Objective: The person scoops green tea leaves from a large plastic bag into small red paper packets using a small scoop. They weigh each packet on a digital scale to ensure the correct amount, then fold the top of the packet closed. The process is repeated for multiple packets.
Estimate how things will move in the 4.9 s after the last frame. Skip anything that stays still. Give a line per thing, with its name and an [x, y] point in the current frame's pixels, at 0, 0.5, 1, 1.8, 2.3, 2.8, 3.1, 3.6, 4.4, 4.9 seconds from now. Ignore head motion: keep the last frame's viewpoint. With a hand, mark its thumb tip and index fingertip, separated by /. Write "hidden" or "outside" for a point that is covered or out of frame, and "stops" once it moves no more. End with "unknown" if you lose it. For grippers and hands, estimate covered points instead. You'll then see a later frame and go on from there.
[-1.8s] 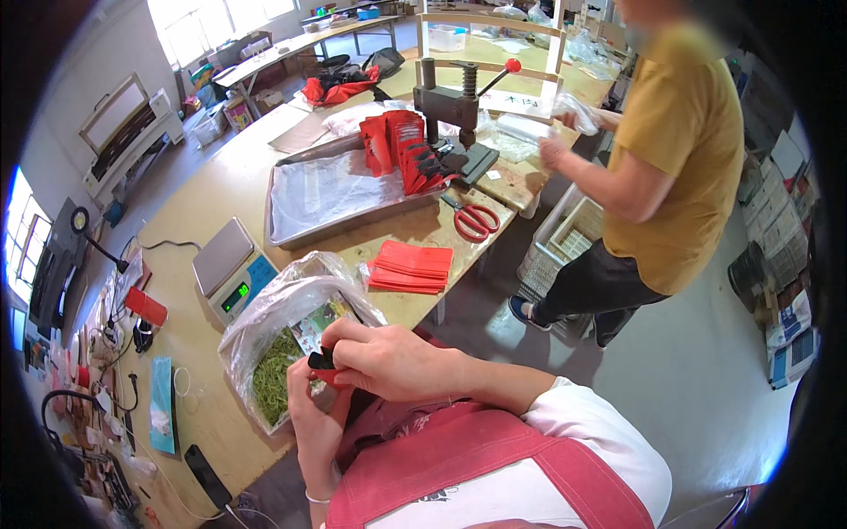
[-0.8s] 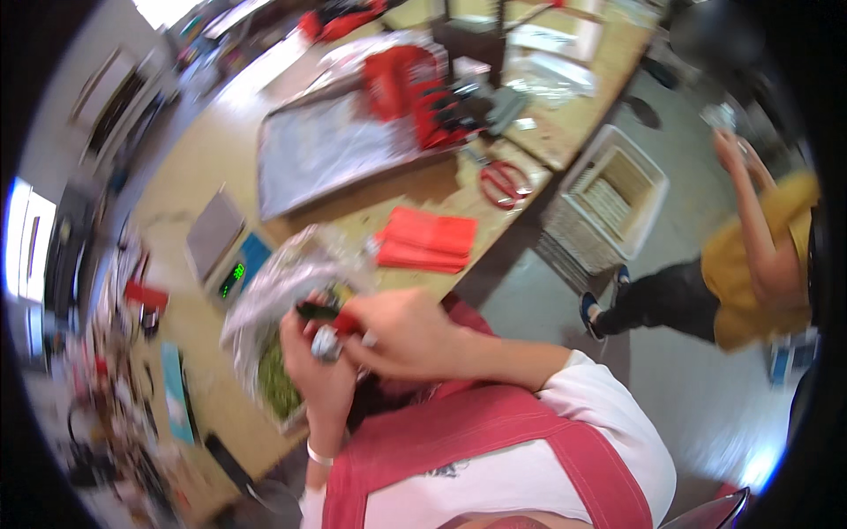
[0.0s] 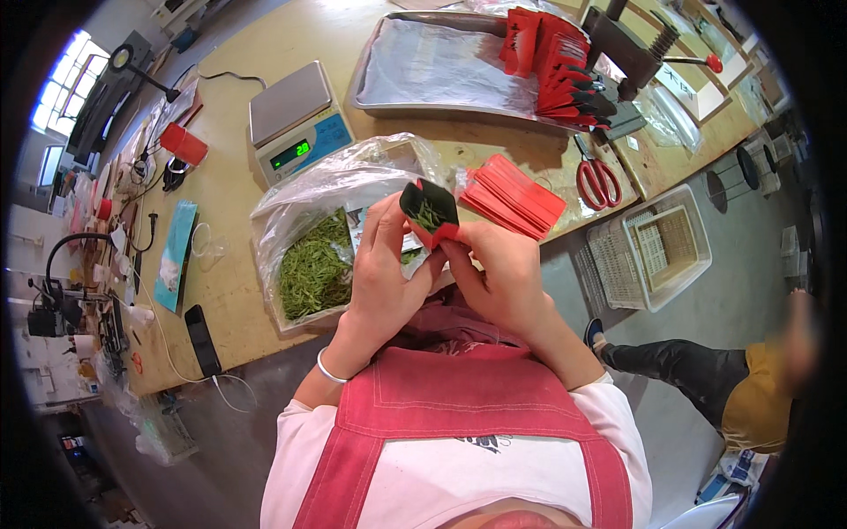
red tea packet: [430, 218] [369, 243] [312, 252] [314, 242] [302, 253] [305, 249] [302, 250] [303, 250] [295, 255] [294, 255]
printed card scoop: [367, 227] [367, 227] [367, 227] [367, 227] [367, 227] [367, 227] [367, 227] [367, 227] [377, 229] [374, 212]
left hand: [437, 252]/[420, 190] [374, 264]/[341, 206] [296, 275]/[294, 231] [298, 265]/[302, 224] [286, 273]/[286, 235] [287, 269]/[289, 231] [283, 270]/[285, 232] [283, 270]/[284, 231] [279, 279]/[277, 240] unknown
right hand: [445, 247]/[447, 232] [389, 260]/[378, 245] [443, 227]/[437, 211] [631, 287]/[588, 261] [502, 230]/[495, 230] [504, 234]/[496, 235] [504, 232]/[497, 234] [506, 230]/[499, 231] [411, 246]/[400, 212] [404, 228]/[384, 211]

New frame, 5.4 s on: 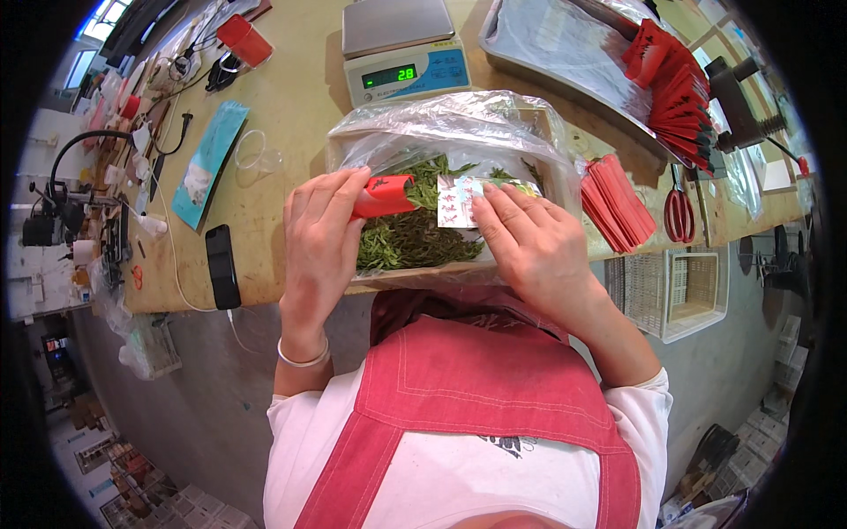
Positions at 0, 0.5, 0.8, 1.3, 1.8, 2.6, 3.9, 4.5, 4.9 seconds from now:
red tea packet: [381, 196] [374, 196] [369, 196] [353, 178] [376, 18] [379, 21] [367, 108] [385, 167] [388, 169]
left hand: [353, 218]/[366, 171] [356, 218]/[361, 169] [382, 226]/[351, 173] [384, 212]/[345, 149] [370, 38]/[367, 10] [348, 35]/[333, 10] [346, 126]/[345, 53] [364, 187]/[374, 121] [365, 187]/[378, 124]
right hand: [497, 234]/[486, 202] [502, 231]/[492, 199] [518, 233]/[502, 198] [515, 234]/[501, 207] [511, 227]/[496, 207] [499, 224]/[489, 204] [507, 226]/[498, 201] [503, 233]/[495, 207] [502, 234]/[494, 207]

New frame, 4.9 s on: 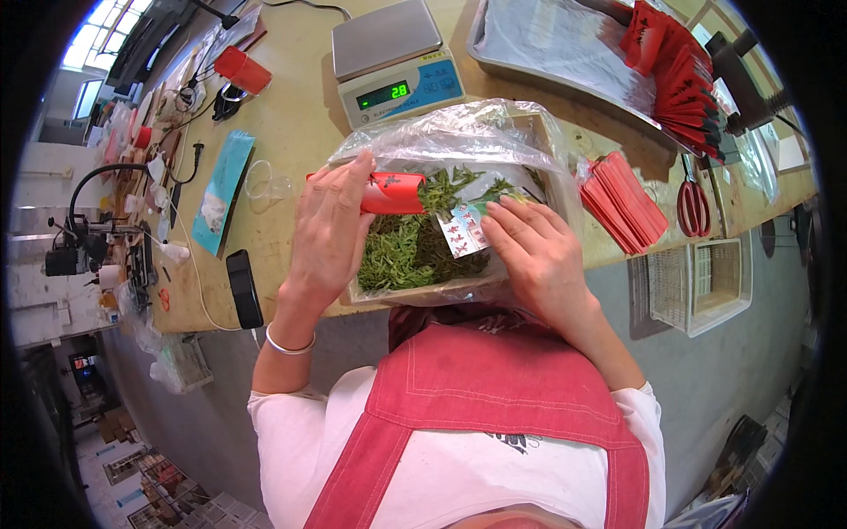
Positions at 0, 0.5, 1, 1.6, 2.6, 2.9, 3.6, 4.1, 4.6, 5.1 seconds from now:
red tea packet: [384, 193] [398, 209] [396, 218] [391, 222] [372, 219] [316, 147] [380, 34] [377, 36] [385, 33] [381, 107]
left hand: [366, 211]/[366, 152] [376, 229]/[367, 163] [380, 243]/[363, 171] [381, 245]/[358, 175] [357, 237]/[325, 165] [325, 172]/[284, 115] [355, 43]/[341, 13] [336, 54]/[321, 24] [379, 49]/[369, 18] [359, 135]/[366, 61]
right hand: [504, 247]/[493, 220] [463, 243]/[458, 194] [455, 239]/[448, 227] [453, 243]/[429, 220] [471, 245]/[462, 228] [474, 240]/[476, 228] [502, 229]/[505, 215] [494, 232]/[492, 218] [492, 234]/[494, 218] [494, 221]/[488, 191]

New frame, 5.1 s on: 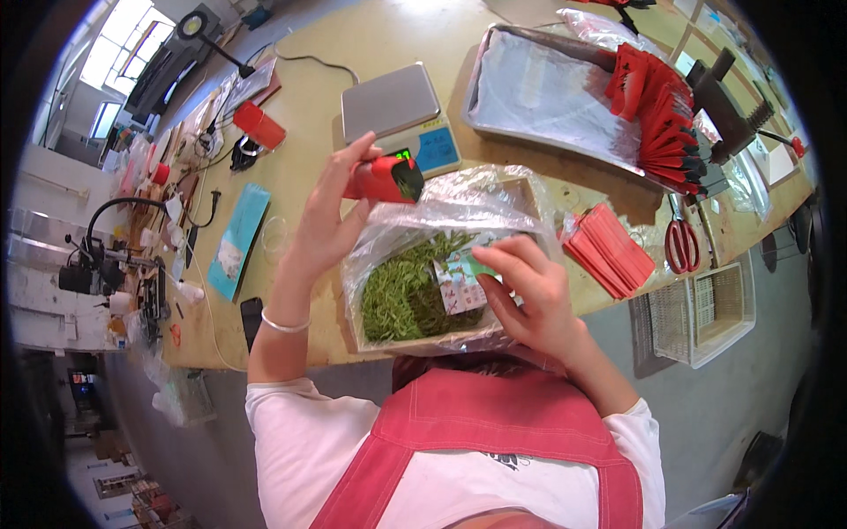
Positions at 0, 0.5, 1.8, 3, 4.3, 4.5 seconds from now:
red tea packet: [384, 180] [405, 271] [380, 276] [355, 251] [379, 105] [379, 105]
left hand: [364, 203]/[370, 137] [380, 282]/[395, 220] [364, 290]/[370, 234] [363, 279]/[330, 213] [332, 133]/[315, 100] [340, 128]/[325, 95]
right hand: [483, 281]/[477, 255] [443, 306]/[429, 284] [445, 311]/[433, 293] [453, 309]/[453, 299] [474, 301]/[476, 291] [477, 299]/[478, 289]

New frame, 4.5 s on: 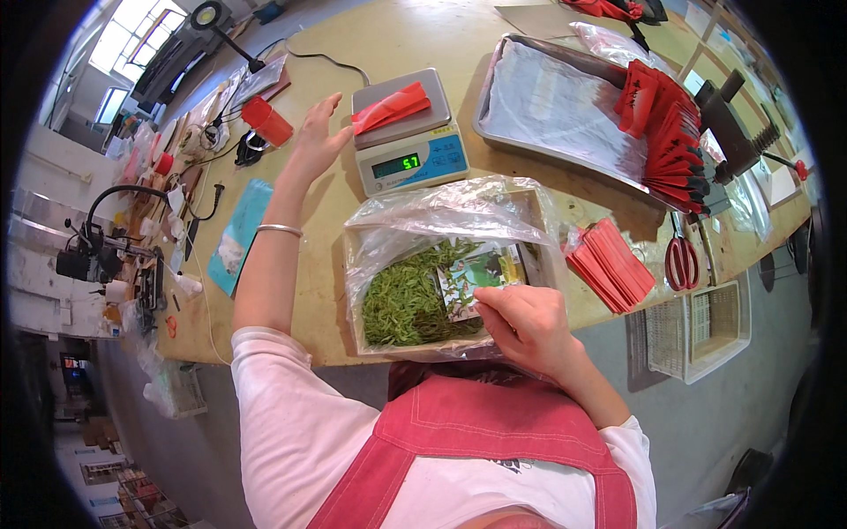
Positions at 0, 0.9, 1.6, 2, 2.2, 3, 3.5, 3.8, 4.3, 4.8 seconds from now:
red tea packet: [392, 107] [387, 156] [402, 282] [416, 311] [409, 308] [402, 302] [385, 288] [350, 282] [371, 138] [401, 104]
left hand: [352, 128]/[338, 94] [371, 178]/[385, 127] [371, 292]/[395, 255] [386, 315]/[413, 278] [383, 314]/[406, 276] [373, 308]/[397, 273] [360, 299]/[376, 259] [368, 309]/[350, 246] [369, 161]/[362, 120] [392, 118]/[385, 84]
right hand: [481, 307]/[483, 297] [486, 302]/[488, 291] [461, 330]/[447, 306] [445, 337]/[440, 327] [448, 338]/[448, 331] [435, 338]/[423, 322] [444, 331]/[436, 316] [447, 328]/[443, 316] [463, 320]/[465, 310] [482, 312]/[484, 302]

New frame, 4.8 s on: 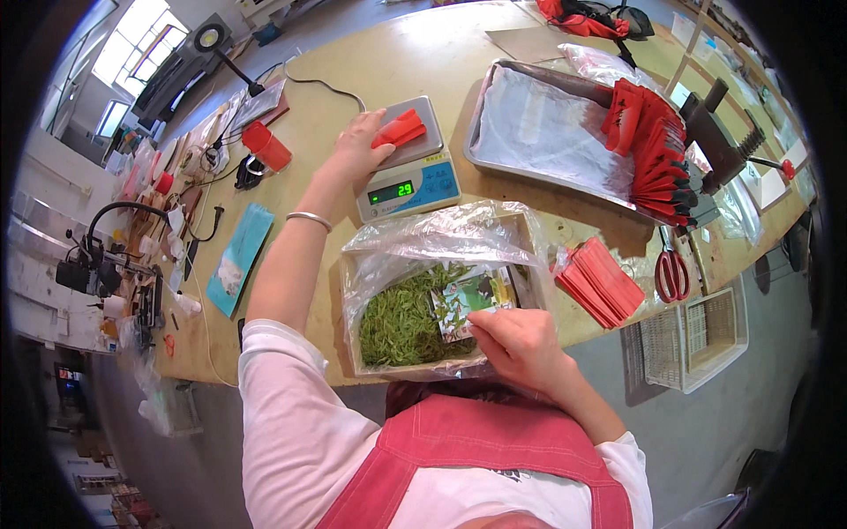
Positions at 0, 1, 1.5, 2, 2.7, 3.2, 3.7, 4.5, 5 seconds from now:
red tea packet: [397, 131] [393, 134] [401, 124] [554, 274] [577, 311] [577, 325] [616, 252] [624, 123] [624, 123]
left hand: [388, 145]/[382, 111] [372, 151]/[362, 117] [400, 146]/[388, 106] [543, 294]/[545, 226] [552, 322]/[572, 299] [558, 325]/[567, 310] [592, 244]/[591, 232] [600, 110]/[592, 97] [588, 145]/[580, 85]
right hand: [475, 331]/[477, 322] [473, 331]/[473, 321] [481, 320]/[483, 309] [542, 307]/[592, 286] [575, 329]/[592, 320] [585, 334]/[587, 320] [651, 306]/[642, 298] [645, 319]/[649, 312] [609, 310]/[620, 290]

